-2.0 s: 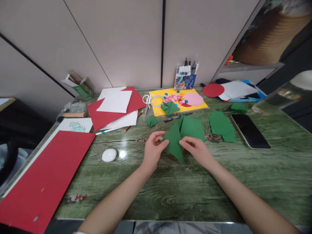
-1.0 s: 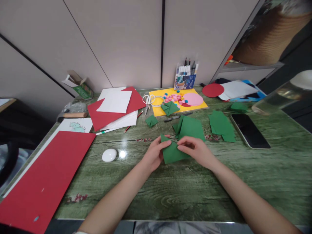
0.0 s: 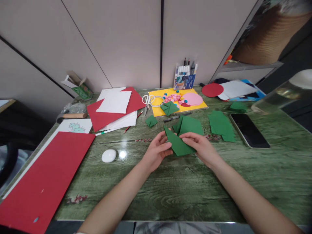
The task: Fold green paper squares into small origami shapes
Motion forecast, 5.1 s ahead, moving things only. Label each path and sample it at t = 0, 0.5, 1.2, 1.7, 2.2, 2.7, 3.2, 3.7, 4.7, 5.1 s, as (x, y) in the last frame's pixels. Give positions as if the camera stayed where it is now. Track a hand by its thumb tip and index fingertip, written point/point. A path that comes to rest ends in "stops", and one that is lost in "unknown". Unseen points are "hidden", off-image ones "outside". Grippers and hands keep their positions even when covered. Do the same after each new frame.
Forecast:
creased green paper square: (178, 144) (175, 142) (176, 143) (176, 141) (177, 139) (176, 142) (175, 144) (174, 146) (171, 140) (173, 144)
left hand: (172, 143)/(171, 130) (167, 138)/(166, 129) (167, 138)/(166, 129) (168, 139)/(167, 129) (168, 140)/(166, 128) (170, 143)/(167, 132) (168, 140)/(167, 136) (172, 143)/(170, 136) (169, 141)/(169, 137) (173, 148)/(180, 143)
right hand: (183, 139)/(180, 137) (179, 153)/(174, 135) (180, 153)/(175, 135) (181, 151)/(176, 134) (183, 149)/(179, 131) (185, 138)/(179, 133) (181, 141)/(180, 147) (178, 147)/(176, 143) (182, 143)/(179, 141) (179, 145)/(177, 145)

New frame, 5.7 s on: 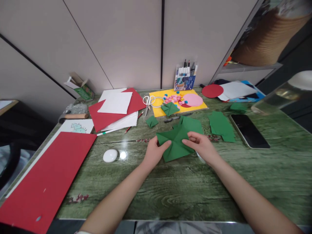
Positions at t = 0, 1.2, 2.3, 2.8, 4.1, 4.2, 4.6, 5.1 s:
creased green paper square: (175, 142) (179, 145) (184, 151) (182, 151) (187, 152) stops
left hand: (171, 142)/(171, 136) (171, 144)/(172, 141) (182, 157)/(181, 141) (180, 156)/(181, 139) (186, 163)/(185, 139) stops
right hand: (183, 141)/(188, 142) (187, 139)/(186, 136) (180, 145)/(179, 142) (183, 141)/(191, 146) (190, 139)/(193, 144) (190, 139)/(194, 145) (188, 143)/(188, 143) (187, 142)/(186, 143)

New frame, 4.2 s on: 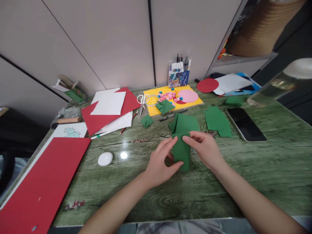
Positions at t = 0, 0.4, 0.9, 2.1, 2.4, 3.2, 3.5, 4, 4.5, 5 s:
creased green paper square: (181, 151) (182, 152) (181, 151) (181, 152) (182, 153) (182, 154) (180, 152) (178, 150) (176, 147) (175, 145)
left hand: (180, 163)/(178, 138) (180, 162)/(177, 137) (179, 162)/(178, 138) (178, 161)/(179, 139) (179, 162)/(179, 141) (181, 163)/(178, 138) (179, 161)/(177, 137) (178, 159)/(175, 135) (176, 155)/(170, 131) (175, 154)/(167, 130)
right hand: (184, 138)/(189, 144) (181, 142)/(182, 142) (180, 141)/(180, 141) (184, 138)/(188, 142) (187, 137)/(188, 141) (187, 135)/(188, 140) (183, 137)/(189, 144) (180, 140)/(187, 146) (178, 141)/(184, 147) (177, 141)/(183, 147)

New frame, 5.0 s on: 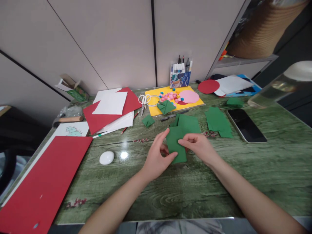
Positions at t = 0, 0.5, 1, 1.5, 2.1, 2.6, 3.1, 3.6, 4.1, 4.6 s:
creased green paper square: (176, 145) (175, 143) (173, 141) (172, 139) (171, 137) (171, 137) (170, 136) (178, 144) (179, 144) (181, 149)
left hand: (176, 154)/(169, 130) (176, 152)/(167, 128) (175, 150)/(165, 127) (174, 148)/(163, 126) (175, 151)/(163, 125) (175, 150)/(161, 124) (174, 149)/(160, 124) (178, 159)/(177, 135) (179, 158)/(180, 136) (180, 165)/(181, 137)
right hand: (178, 141)/(184, 147) (178, 142)/(184, 149) (177, 143)/(183, 149) (176, 143)/(181, 149) (177, 144)/(181, 149) (176, 145)/(182, 149) (176, 146)/(182, 150) (180, 140)/(185, 145) (182, 138)/(186, 144) (185, 136)/(189, 140)

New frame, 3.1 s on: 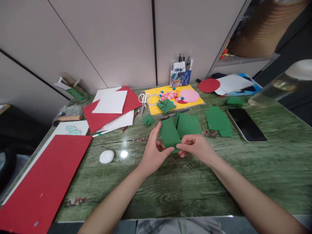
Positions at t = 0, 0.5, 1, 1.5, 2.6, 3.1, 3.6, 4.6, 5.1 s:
creased green paper square: (170, 135) (178, 143) (179, 143) (181, 148) (182, 150) (181, 157) (184, 152) (175, 95) (171, 92)
left hand: (174, 148)/(160, 123) (178, 157)/(177, 134) (179, 157)/(180, 135) (180, 164)/(181, 136) (184, 169)/(182, 136) (186, 180)/(177, 140) (190, 178)/(179, 136) (172, 115)/(166, 75) (172, 105)/(162, 73)
right hand: (176, 145)/(182, 149) (180, 139)/(185, 144) (182, 136)/(186, 143) (185, 135)/(189, 139) (187, 130)/(193, 139) (185, 135)/(187, 143) (187, 132)/(186, 142) (181, 81)/(185, 94) (176, 84)/(184, 96)

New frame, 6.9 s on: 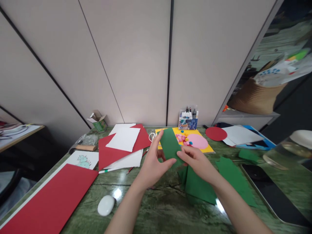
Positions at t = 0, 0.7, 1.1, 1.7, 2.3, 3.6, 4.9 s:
creased green paper square: (171, 146) (168, 144) (168, 144) (171, 149) (171, 147) (166, 161) (169, 169)
left hand: (175, 160)/(163, 132) (173, 157)/(159, 130) (171, 157)/(157, 130) (174, 163)/(172, 138) (173, 162)/(172, 139) (170, 152)/(162, 134) (172, 154)/(172, 149)
right hand: (177, 152)/(187, 161) (176, 154)/(186, 164) (178, 150)/(185, 163) (178, 148)/(185, 155) (178, 149)/(187, 158) (175, 162)/(178, 169) (174, 163)/(177, 169)

